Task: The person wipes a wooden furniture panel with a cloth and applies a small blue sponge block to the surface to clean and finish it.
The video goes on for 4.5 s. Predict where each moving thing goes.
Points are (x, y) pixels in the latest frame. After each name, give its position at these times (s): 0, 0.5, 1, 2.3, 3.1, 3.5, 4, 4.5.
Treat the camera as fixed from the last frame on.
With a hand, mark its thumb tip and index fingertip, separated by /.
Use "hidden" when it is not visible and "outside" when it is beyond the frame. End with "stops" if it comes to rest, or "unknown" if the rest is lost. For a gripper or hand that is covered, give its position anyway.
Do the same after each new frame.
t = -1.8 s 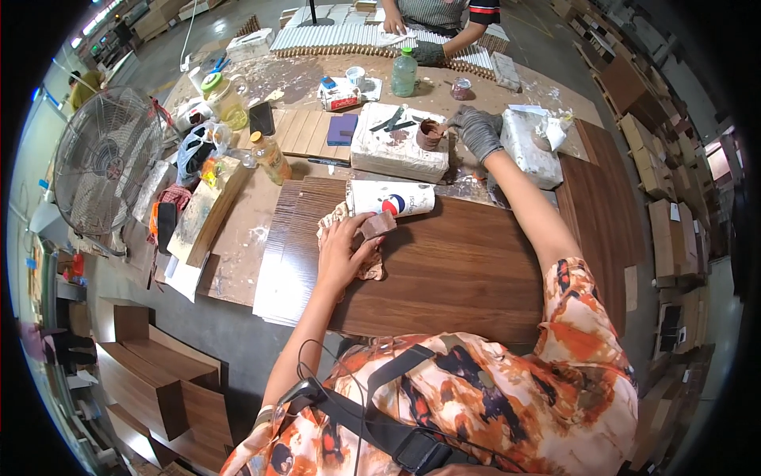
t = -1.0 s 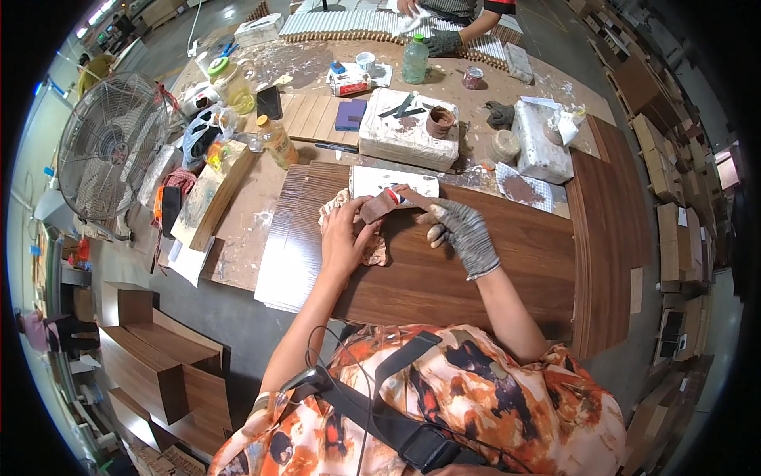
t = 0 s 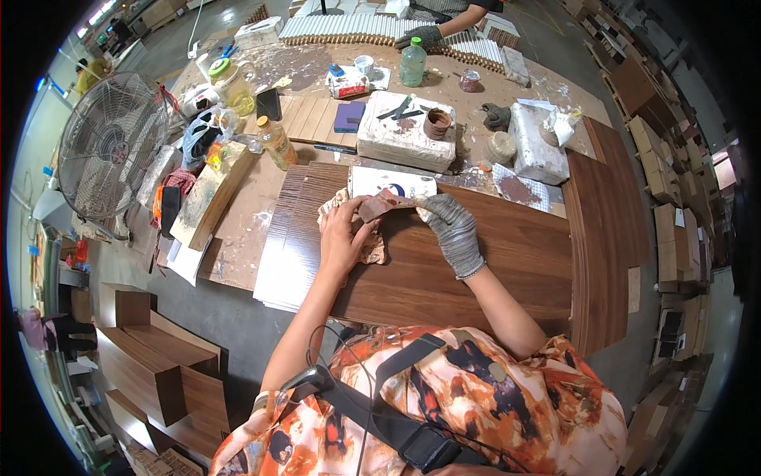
narrow putty-coated spatula: (408, 203) (405, 207) (406, 203) (405, 223) (406, 214) (408, 214) (412, 218) (399, 214)
right hand: (424, 217)/(417, 200) (426, 220)/(419, 207) (423, 218)/(415, 206) (428, 229)/(418, 223) (424, 221)/(416, 213) (426, 220)/(418, 213) (432, 226)/(424, 219) (413, 225)/(410, 209)

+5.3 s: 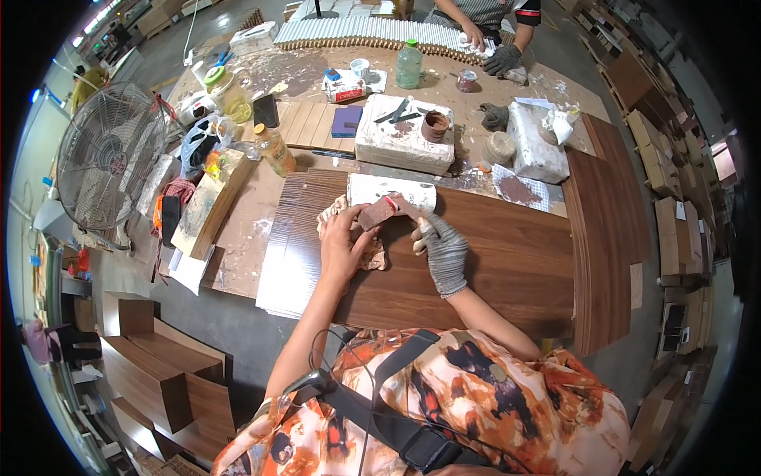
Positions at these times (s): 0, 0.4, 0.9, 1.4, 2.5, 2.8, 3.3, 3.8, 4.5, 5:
orange and white patterned cloth: (353, 236) (351, 235) (352, 235) (358, 234) (352, 235) (352, 233) (353, 232) (353, 232) (375, 236) (375, 237)
small blue block with brown end: (376, 214) (373, 214) (374, 214) (380, 211) (366, 213) (370, 212) (373, 212) (372, 210) (452, 183) (507, 191)
white Pepsi paper cup: (394, 193) (394, 193) (394, 193) (394, 193) (425, 168) (488, 131) (438, 119) (440, 114) stops
narrow putty-coated spatula: (409, 209) (405, 215) (426, 176) (433, 111) hidden hidden hidden hidden hidden hidden
left hand: (371, 231)/(362, 208) (370, 231)/(360, 208) (371, 230)/(361, 207) (371, 230)/(363, 206) (367, 229)/(357, 204) (374, 227)/(361, 204) (374, 227)/(361, 205) (374, 226)/(359, 204) (392, 240)/(377, 215) (389, 249)/(383, 226)
right hand: (420, 226)/(418, 210) (418, 232)/(417, 216) (442, 195)/(441, 178) (443, 119)/(443, 112) (456, 175)/(465, 153) (507, 133)/(522, 121) (438, 99)/(445, 84) (442, 108)/(455, 88) (455, 186)/(446, 181) (500, 186)/(512, 177)

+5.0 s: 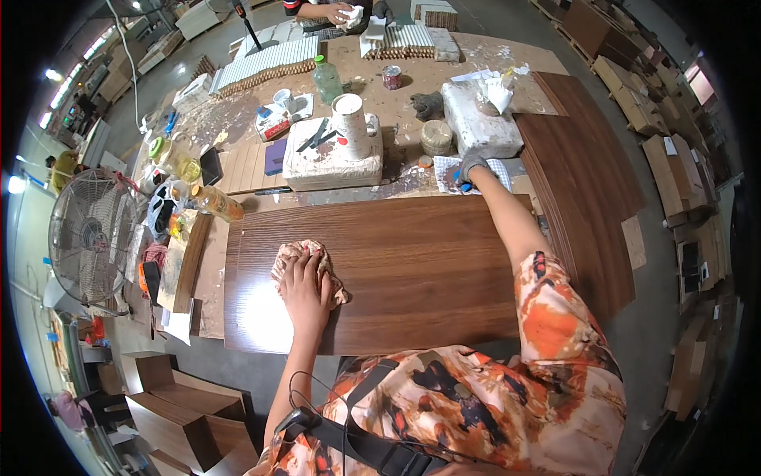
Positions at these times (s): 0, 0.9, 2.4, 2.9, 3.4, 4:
orange and white patterned cloth: (307, 269) (306, 271) (284, 298) (279, 316) stops
small blue block with brown end: (459, 180) (455, 168) (325, 211) (259, 198) (259, 211) (248, 262)
left hand: (323, 277)/(312, 257) (324, 276)/(316, 255) (311, 309)/(298, 283) (301, 337)/(297, 314) stops
right hand: (450, 177)/(462, 164) (450, 174)/(462, 166) (332, 206)/(325, 205) (258, 206)/(262, 191) (256, 220)/(261, 205) (246, 268)/(252, 256)

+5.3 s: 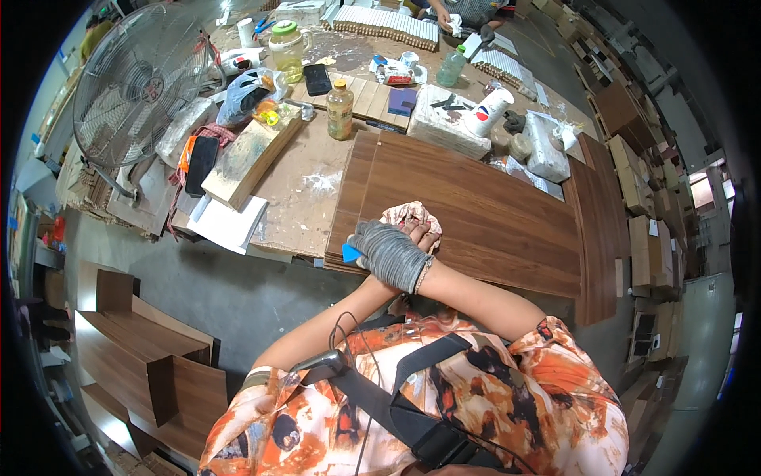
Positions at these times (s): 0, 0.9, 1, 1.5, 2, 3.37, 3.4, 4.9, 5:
orange and white patterned cloth: (413, 225) (384, 146) (382, 155) (348, 246) (291, 278) (361, 177) (369, 178) (411, 200) (411, 200)
small blue block with brown end: (352, 251) (484, 197) (482, 198) (483, 199) (391, 261) (422, 278) (427, 279) (549, 303) (560, 305)
left hand: (429, 253)/(437, 232) (398, 151)/(395, 130) (397, 163)/(392, 140) (358, 270)/(366, 241) (285, 284)/(290, 270) (346, 177)/(355, 162) (361, 175)/(369, 159) (410, 205)/(422, 186) (409, 205)/(422, 186)
right hand: (381, 241)/(395, 219) (489, 199)/(481, 193) (488, 200)/(481, 195) (489, 201)/(483, 195) (383, 272)/(400, 252) (412, 286)/(430, 275) (415, 287)/(434, 277) (542, 302)/(552, 304) (553, 303)/(563, 307)

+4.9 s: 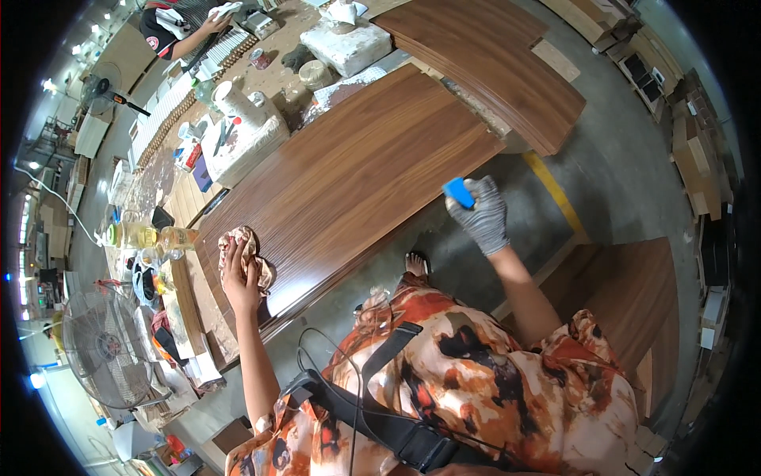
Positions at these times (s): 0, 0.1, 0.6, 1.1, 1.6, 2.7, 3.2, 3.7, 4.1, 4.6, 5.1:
orange and white patterned cloth: (246, 258) (247, 258) (246, 260) (335, 202) (341, 199) (341, 249) (333, 251) (492, 146) (507, 139) (521, 119) (440, 124)
small blue block with brown end: (458, 193) (480, 177) (518, 150) (390, 145) (288, 201) (214, 256) (245, 245) (241, 249) (218, 264) (212, 275) (216, 288)
left hand: (250, 262)/(243, 241) (249, 262)/(242, 240) (250, 262)/(242, 242) (354, 204)/(330, 171) (297, 217)/(281, 204) (222, 265)/(213, 256) (255, 253)/(239, 245) (249, 256)/(234, 249) (230, 262)/(217, 264) (222, 266)/(210, 277) (223, 284)/(214, 293)
right hand: (446, 201)/(466, 188) (469, 183)/(488, 173) (508, 153)/(524, 147) (406, 148)/(397, 140) (329, 216)/(318, 179) (348, 265)/(333, 242) (334, 259)/(321, 237) (493, 149)/(495, 130) (510, 131)/(504, 124) (523, 115)/(522, 110) (432, 142)/(431, 130)

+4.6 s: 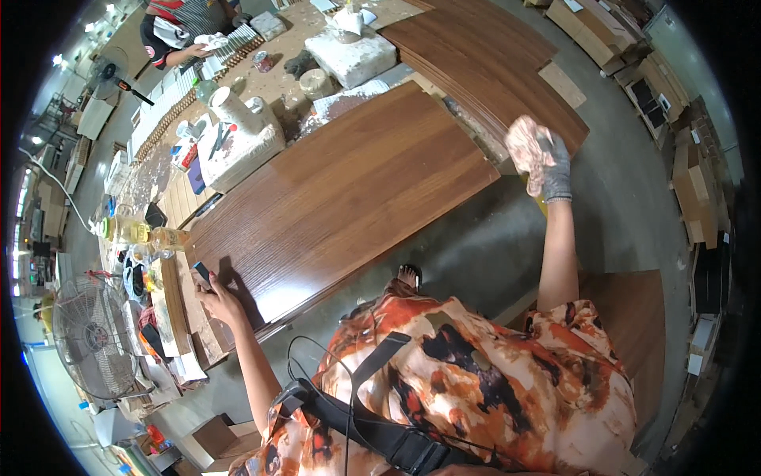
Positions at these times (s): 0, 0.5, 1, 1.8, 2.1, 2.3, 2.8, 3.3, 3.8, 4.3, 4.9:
orange and white patterned cloth: (528, 148) (445, 146) (427, 187) (507, 165) (508, 163) (507, 166) (444, 150) (243, 204) (328, 150) (303, 192) (482, 122)
small blue block with brown end: (202, 275) (205, 288) (204, 287) (206, 285) (206, 285) (207, 285) (201, 288) (204, 298) (206, 295) (216, 287) (212, 278)
left hand: (212, 267)/(199, 276) (212, 285)/(203, 292) (212, 286)/(203, 292) (213, 284)/(205, 290) (212, 284)/(205, 291) (213, 285)/(205, 291) (205, 288)/(205, 287) (211, 300)/(206, 298) (213, 300)/(206, 295) (222, 292)/(214, 291) (219, 279)/(213, 278)
right hand: (531, 144)/(530, 137) (435, 163)/(435, 151) (433, 195)/(424, 180) (509, 166)/(512, 159) (501, 166)/(504, 163) (516, 162)/(517, 162) (434, 160)/(431, 138) (243, 220)/(233, 214) (329, 173)/(314, 151) (306, 215)/(287, 201) (479, 121)/(469, 113)

